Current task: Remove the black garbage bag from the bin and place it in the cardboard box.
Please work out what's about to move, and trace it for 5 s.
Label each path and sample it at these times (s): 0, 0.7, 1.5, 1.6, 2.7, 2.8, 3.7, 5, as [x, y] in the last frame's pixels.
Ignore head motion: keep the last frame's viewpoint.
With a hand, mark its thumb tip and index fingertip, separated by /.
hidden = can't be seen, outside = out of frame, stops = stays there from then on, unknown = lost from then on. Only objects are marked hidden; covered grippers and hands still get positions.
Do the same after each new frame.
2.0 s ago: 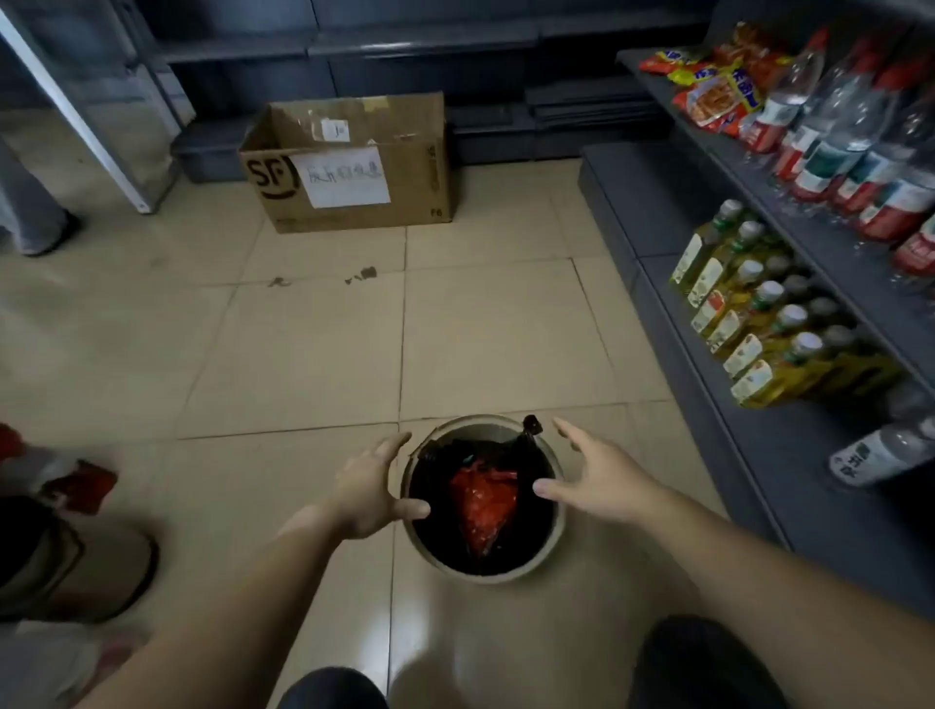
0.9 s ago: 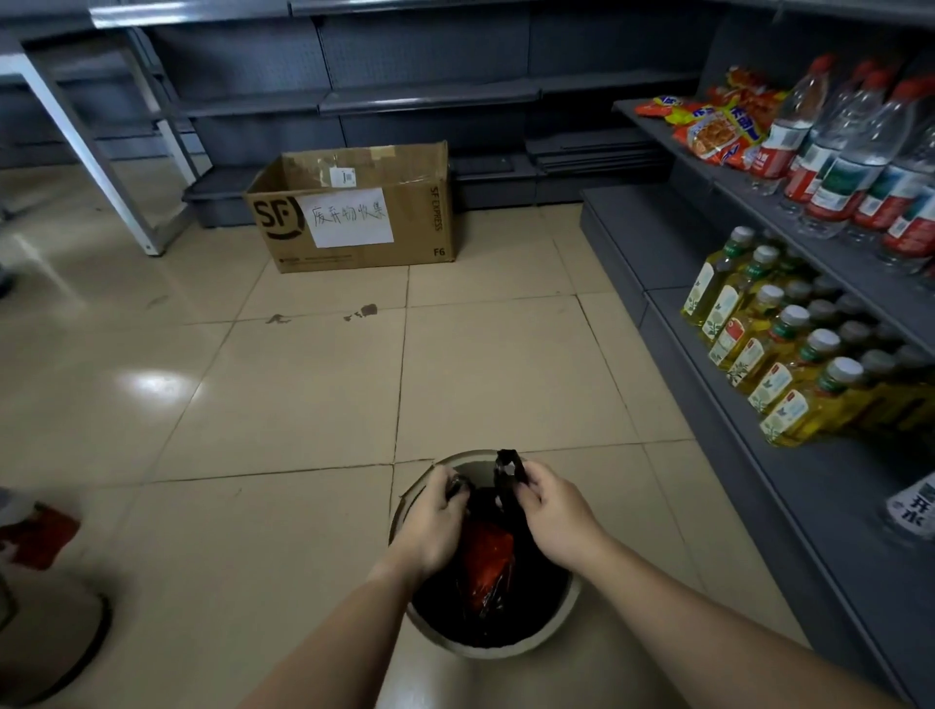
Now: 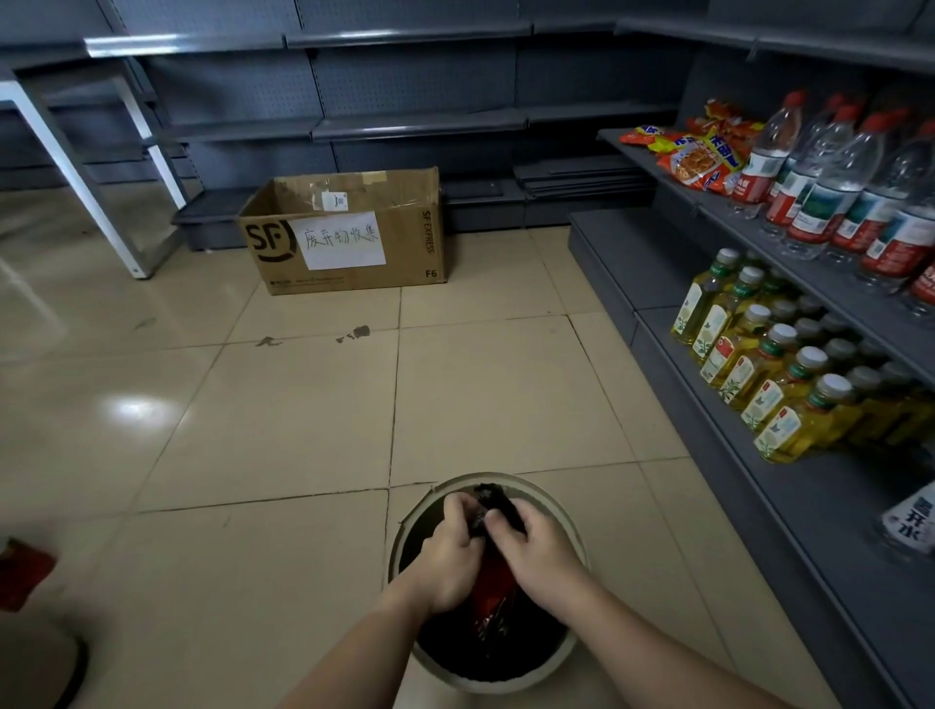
left hand: [486, 532]/[486, 511] [477, 543]/[490, 551] [487, 541]/[486, 530] [485, 530]/[485, 535] [480, 528]/[480, 541] [482, 528]/[483, 545] [454, 506]/[454, 514] [480, 546]/[486, 527]
right hand: [486, 520]/[485, 512] [518, 510]/[505, 511] [490, 536]/[486, 538] [490, 533]/[491, 502] [491, 568]/[490, 524] [493, 573]/[494, 541] [544, 569]/[548, 576] [482, 521]/[485, 517]

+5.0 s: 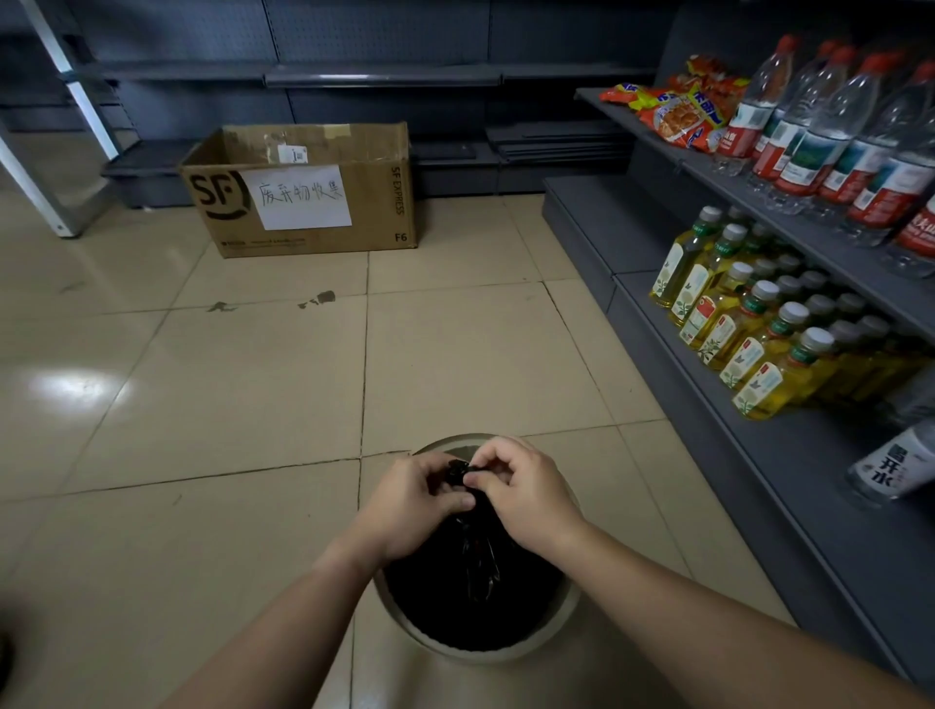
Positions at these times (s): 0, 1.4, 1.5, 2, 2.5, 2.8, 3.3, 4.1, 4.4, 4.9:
black garbage bag: [475, 570] [471, 567] [473, 565] [479, 458] hidden hidden outside outside outside [263, 1]
left hand: [470, 505]/[475, 485] [376, 516]/[385, 473] [378, 517]/[385, 475] [383, 471]/[371, 458] outside outside outside outside outside [248, 9]/[260, 51]
right hand: [472, 478]/[475, 473] [461, 494]/[467, 504] [459, 482]/[469, 493] [474, 378]/[493, 393] outside unknown

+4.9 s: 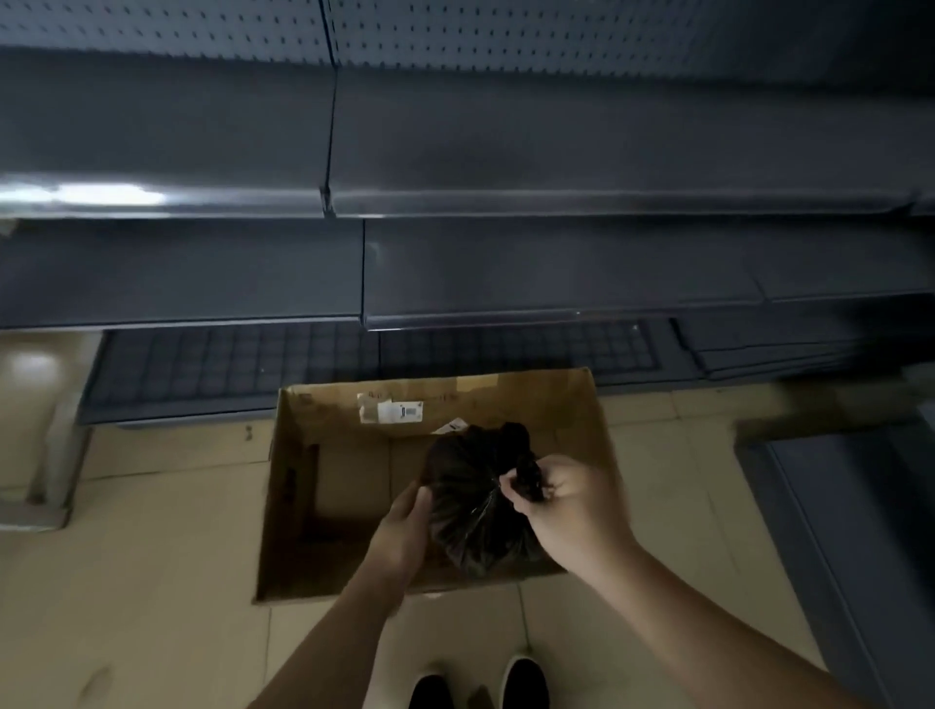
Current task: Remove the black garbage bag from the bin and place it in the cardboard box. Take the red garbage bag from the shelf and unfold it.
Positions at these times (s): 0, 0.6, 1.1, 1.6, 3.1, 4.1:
black garbage bag: [479, 497] [446, 477] [495, 469] hidden hidden hidden
left hand: [431, 481]/[429, 485] [425, 477]/[417, 477] [468, 440]/[463, 441] outside unknown
right hand: [506, 483]/[518, 503] [461, 472]/[460, 481] [506, 472]/[519, 433] outside unknown

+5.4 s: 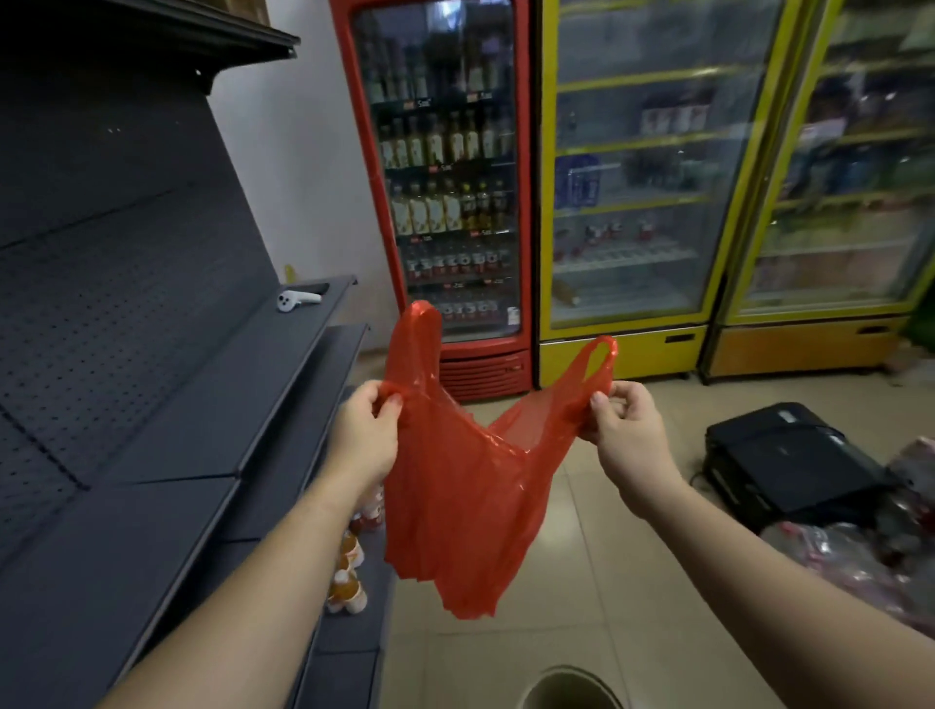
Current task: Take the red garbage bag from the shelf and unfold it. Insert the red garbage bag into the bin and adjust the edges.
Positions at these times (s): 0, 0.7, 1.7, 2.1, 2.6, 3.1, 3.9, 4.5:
red garbage bag: [470, 497] [625, 616] outside outside outside outside outside outside
left hand: [394, 393]/[408, 393] [552, 523]/[551, 530] outside/[530, 697] outside/[535, 706] outside outside outside/[521, 700] [520, 690]/[521, 682]
right hand: [599, 391]/[593, 394] [656, 523]/[648, 533] outside/[639, 707] outside outside outside [597, 699]/[595, 669] [626, 693]/[631, 689]

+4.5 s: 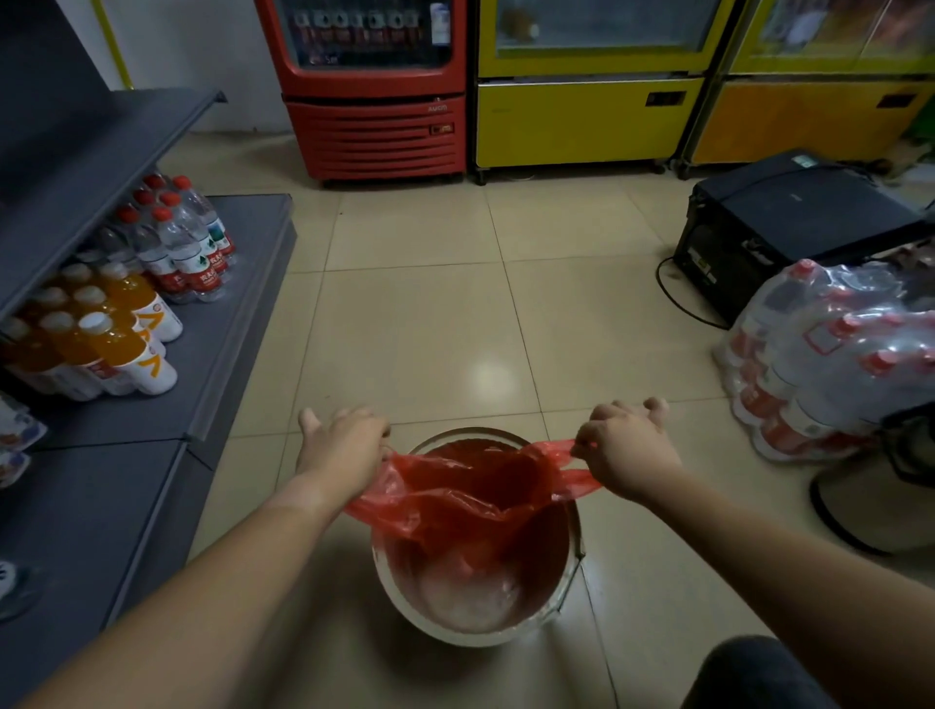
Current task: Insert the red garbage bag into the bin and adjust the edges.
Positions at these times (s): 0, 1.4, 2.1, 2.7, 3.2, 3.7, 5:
red garbage bag: [470, 509] [480, 554] [472, 556] [473, 561] [472, 560] [498, 599] [489, 578]
left hand: [384, 446]/[388, 438] [406, 542]/[330, 603] [384, 606]/[360, 592] [378, 506]/[371, 565] [358, 601]/[362, 597] [383, 670]/[376, 673] [386, 530]/[385, 544]
right hand: [570, 440]/[577, 440] [571, 551]/[592, 583] [562, 566]/[566, 559] [552, 578]/[558, 569] [568, 556]/[570, 547] [590, 613]/[595, 623] [582, 498]/[591, 511]

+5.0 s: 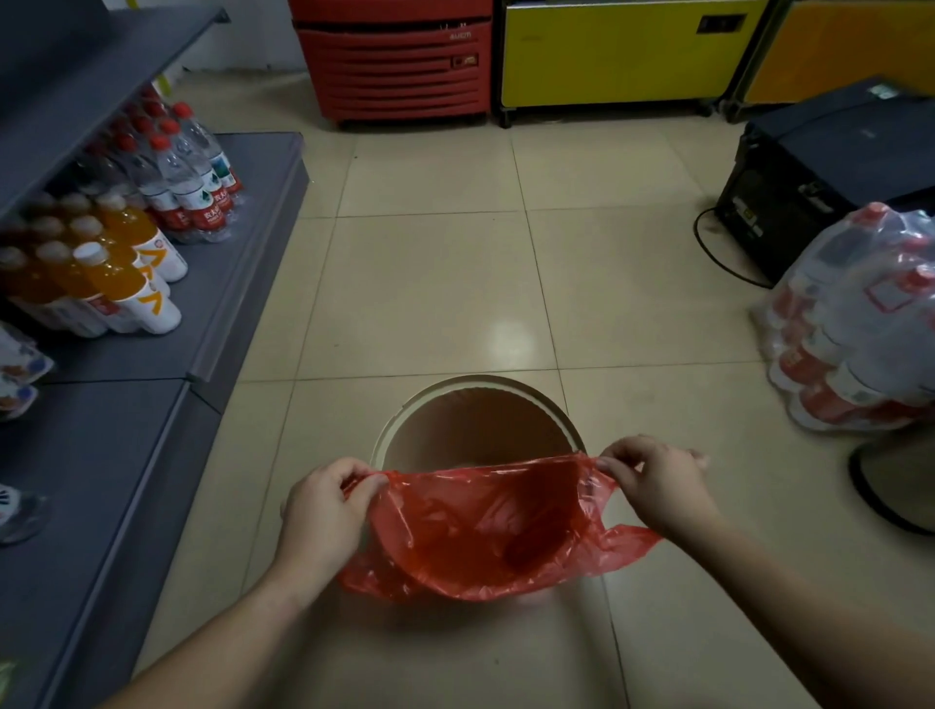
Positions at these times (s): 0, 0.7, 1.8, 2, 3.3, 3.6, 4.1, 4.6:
red garbage bag: [489, 531] [483, 513] [480, 515] [488, 521] [475, 520] [471, 529] [470, 536] [470, 517]
left hand: [381, 475]/[378, 489] [414, 451]/[406, 429] [401, 409]/[396, 419] [390, 419]/[393, 428] [407, 427]/[402, 433] [384, 416]/[376, 442] [362, 469]/[354, 490] [354, 467]/[351, 490]
right hand: [596, 453]/[605, 467] [557, 423]/[557, 409] [546, 394]/[548, 407] [543, 398]/[546, 410] [516, 408]/[525, 423] [540, 409]/[541, 432] [563, 448]/[572, 467] [567, 442]/[579, 464]

